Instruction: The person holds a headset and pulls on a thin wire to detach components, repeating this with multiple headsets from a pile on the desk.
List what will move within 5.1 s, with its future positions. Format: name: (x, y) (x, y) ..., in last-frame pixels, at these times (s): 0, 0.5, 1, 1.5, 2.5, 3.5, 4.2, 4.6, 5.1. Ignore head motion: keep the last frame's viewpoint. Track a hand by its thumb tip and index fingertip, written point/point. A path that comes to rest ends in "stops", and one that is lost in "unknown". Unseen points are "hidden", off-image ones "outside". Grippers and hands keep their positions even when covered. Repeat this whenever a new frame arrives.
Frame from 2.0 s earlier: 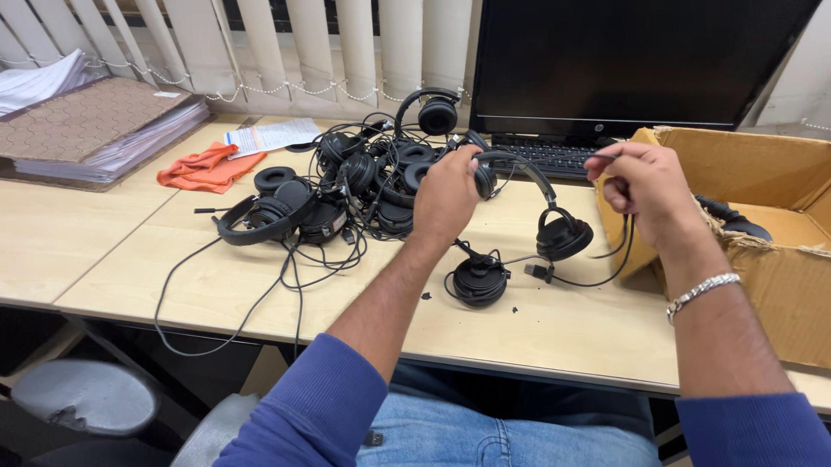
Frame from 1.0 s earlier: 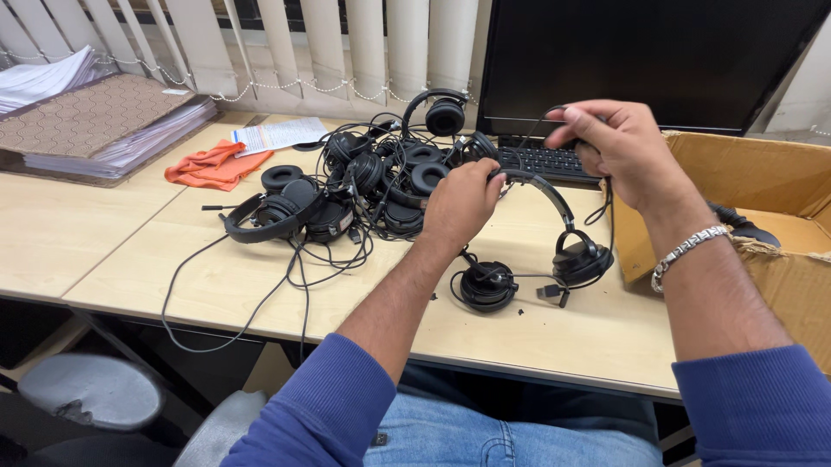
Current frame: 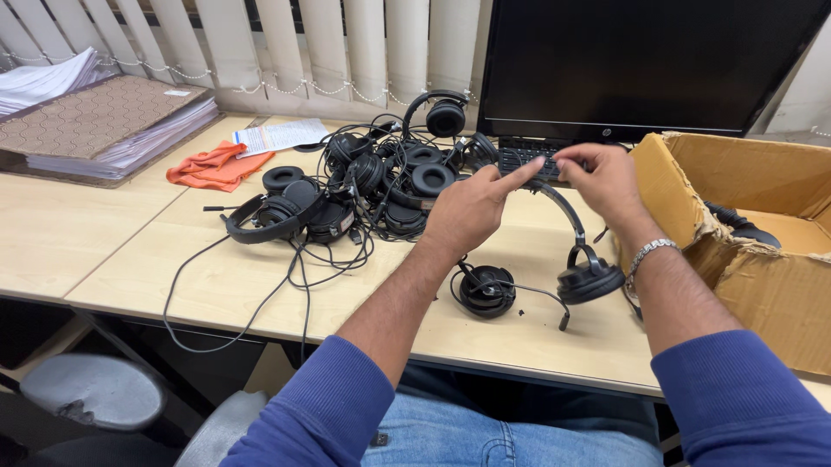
black headset with boom microphone and USB cable: (526, 233) (514, 227) (498, 220) (488, 219) (509, 220) (510, 224) (510, 222) (511, 220) (504, 209)
left hand: (501, 191)/(537, 163) (496, 186)/(511, 163) (475, 169)/(480, 162) (455, 170)/(455, 165) (462, 168)/(461, 162) (465, 178)/(465, 173) (463, 175)/(465, 172) (463, 174)/(464, 166) (455, 169)/(456, 160)
right hand: (559, 164)/(556, 158) (539, 191)/(536, 187) (522, 247)/(526, 239) (508, 242)/(489, 225) (581, 203)/(561, 208) (583, 192)/(577, 204) (583, 196)/(574, 206) (572, 206)/(568, 210) (548, 225)/(547, 179)

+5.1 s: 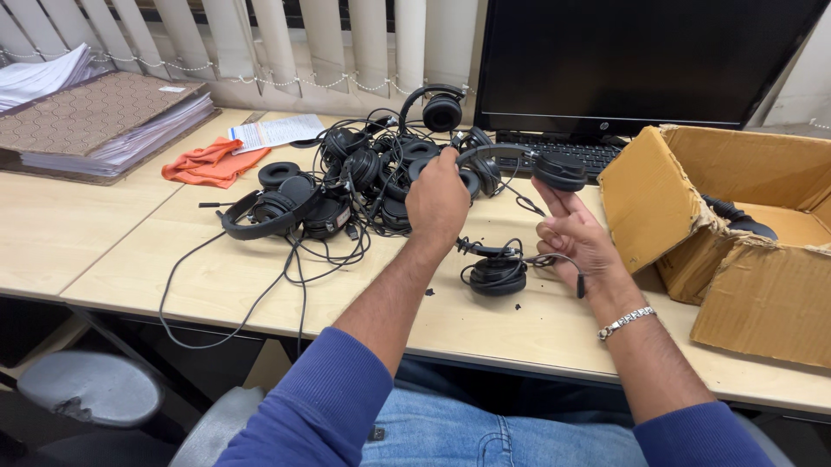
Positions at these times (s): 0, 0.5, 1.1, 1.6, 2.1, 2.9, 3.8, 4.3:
black headset with boom microphone and USB cable: (503, 208) (505, 227) (510, 242) (510, 249) stops
left hand: (453, 167)/(454, 159) (456, 189)/(459, 176) (485, 210)/(477, 197) (488, 216)/(475, 198) (479, 219)/(475, 202) (476, 218)/(498, 197) (489, 205)/(496, 195) (485, 221)/(494, 212)
right hand: (546, 223)/(545, 177) (540, 239)/(574, 252) (583, 166)/(577, 159) (562, 176)/(551, 175) (564, 150)/(557, 145) (557, 205)/(554, 193) (524, 186)/(514, 199) (527, 210)/(517, 208)

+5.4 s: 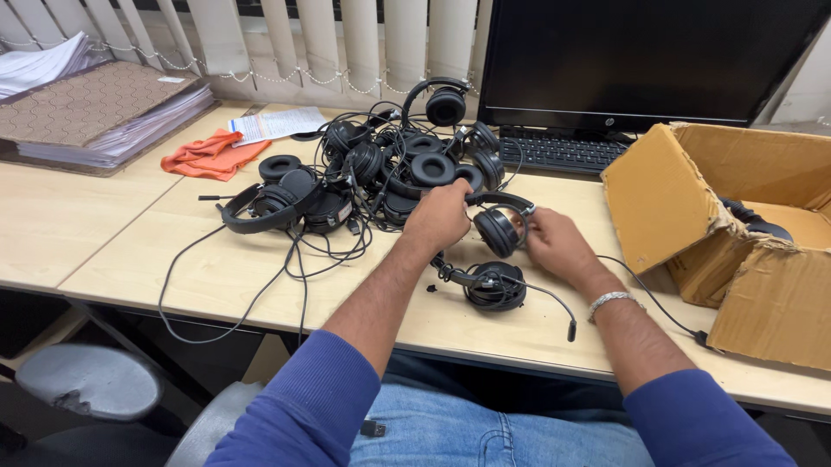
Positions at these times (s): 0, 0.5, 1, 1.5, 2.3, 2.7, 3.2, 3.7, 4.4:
black headset with boom microphone and USB cable: (487, 246) (478, 244) (475, 243) (471, 240) (469, 237) (471, 240) (474, 238) (486, 234) (493, 230)
left hand: (462, 206)/(468, 192) (454, 210)/(461, 198) (450, 208)/(457, 197) (444, 200)/(448, 192) (437, 195)/(440, 187) (438, 197)/(439, 188) (443, 194)/(443, 185) (462, 192)/(456, 186) (475, 180)/(465, 174)
right hand: (525, 230)/(519, 219) (575, 220)/(556, 205) (552, 219)/(566, 226) (572, 231)/(559, 222) (591, 230)/(584, 225) (546, 235)/(531, 229) (522, 227)/(509, 211) (501, 245)/(509, 223) (542, 250)/(531, 244)

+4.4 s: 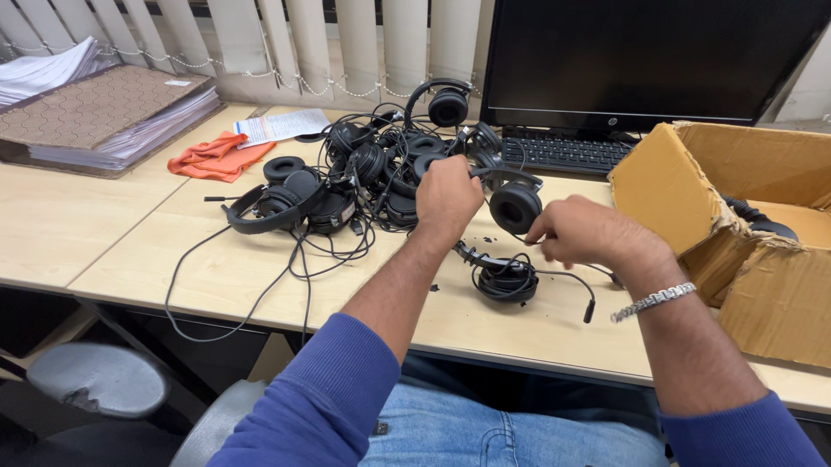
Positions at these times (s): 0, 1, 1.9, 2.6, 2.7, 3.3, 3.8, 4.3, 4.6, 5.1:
black headset with boom microphone and USB cable: (496, 230) (510, 253) (495, 236) (498, 235) (498, 234) (504, 230) (508, 233) (506, 241) (509, 225) (504, 225)
left hand: (477, 180)/(468, 174) (501, 213)/(501, 206) (474, 180)/(483, 169) (476, 184)/(482, 175) (475, 184)/(480, 173) (468, 185)/(472, 174) (473, 191)/(478, 180) (465, 203)/(471, 190) (468, 194)/(465, 183) (465, 190)/(463, 182)
right hand: (545, 249)/(533, 244) (544, 129)/(549, 124) (525, 238)/(523, 229) (501, 241)/(512, 206) (500, 233)/(523, 197) (543, 207)/(538, 192) (556, 196)/(577, 192) (548, 220)/(581, 221) (559, 207)/(560, 229) (552, 229)/(550, 230)

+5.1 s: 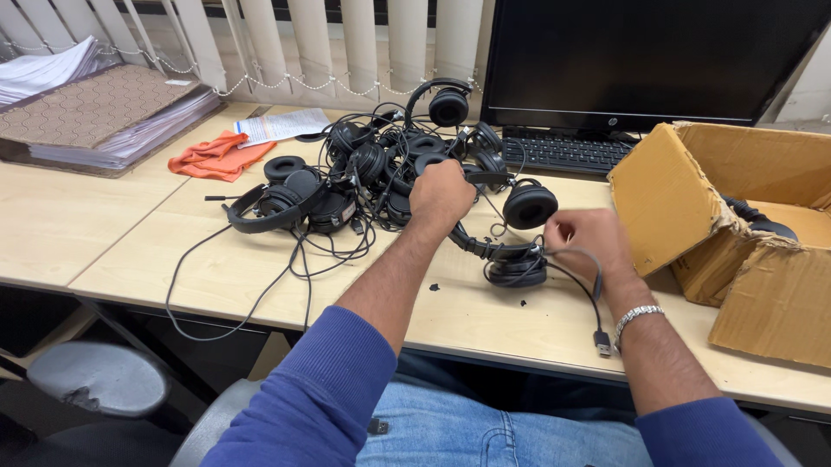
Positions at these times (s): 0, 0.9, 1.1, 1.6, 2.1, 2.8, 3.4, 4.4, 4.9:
black headset with boom microphone and USB cable: (503, 223) (513, 223) (517, 231) (521, 240) (522, 243) (519, 243) (507, 235) (505, 236) (512, 242)
left hand: (464, 188)/(461, 180) (474, 177)/(482, 161) (482, 194)/(493, 174) (506, 210)/(498, 191) (490, 201)/(498, 191) (518, 195)/(525, 182) (490, 182)/(488, 180) (476, 201)/(474, 198) (485, 213)/(486, 209)
right hand: (549, 227)/(548, 228) (504, 216)/(504, 219) (504, 217)/(499, 212) (520, 190)/(518, 185) (531, 182)/(535, 177) (547, 202)/(538, 198) (518, 254)/(522, 202) (551, 218)/(559, 204) (579, 212)/(573, 227)

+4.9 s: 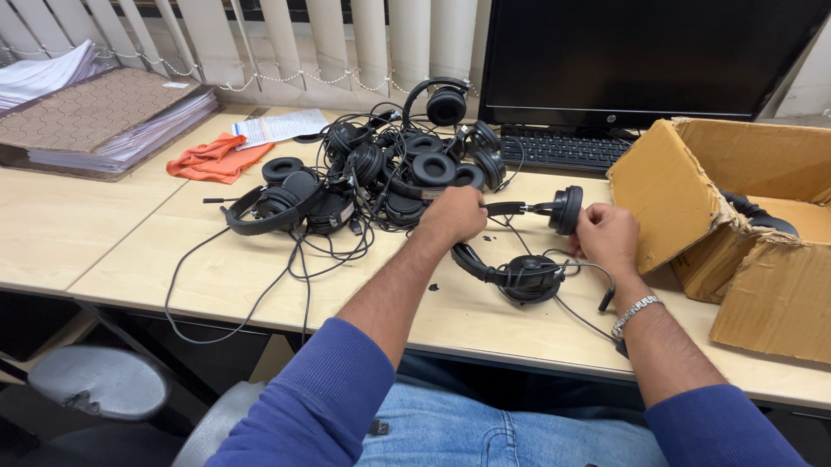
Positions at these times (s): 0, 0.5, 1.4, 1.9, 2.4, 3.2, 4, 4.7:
black headset with boom microphone and USB cable: (510, 241) (519, 225) (526, 242) (527, 245) (525, 246) (509, 243) (501, 250) (508, 257)
left hand: (482, 212)/(483, 208) (487, 206)/(482, 206) (485, 210)/(491, 200) (505, 210)/(503, 201) (498, 211)/(497, 200) (480, 209)/(486, 197) (475, 220)/(469, 220) (505, 207)/(533, 193)
right hand: (577, 210)/(572, 225) (553, 206)/(535, 213) (523, 224)/(516, 216) (514, 222)/(536, 224) (518, 216)/(514, 209) (538, 218)/(538, 206) (550, 174)/(546, 167) (554, 183)/(548, 173)

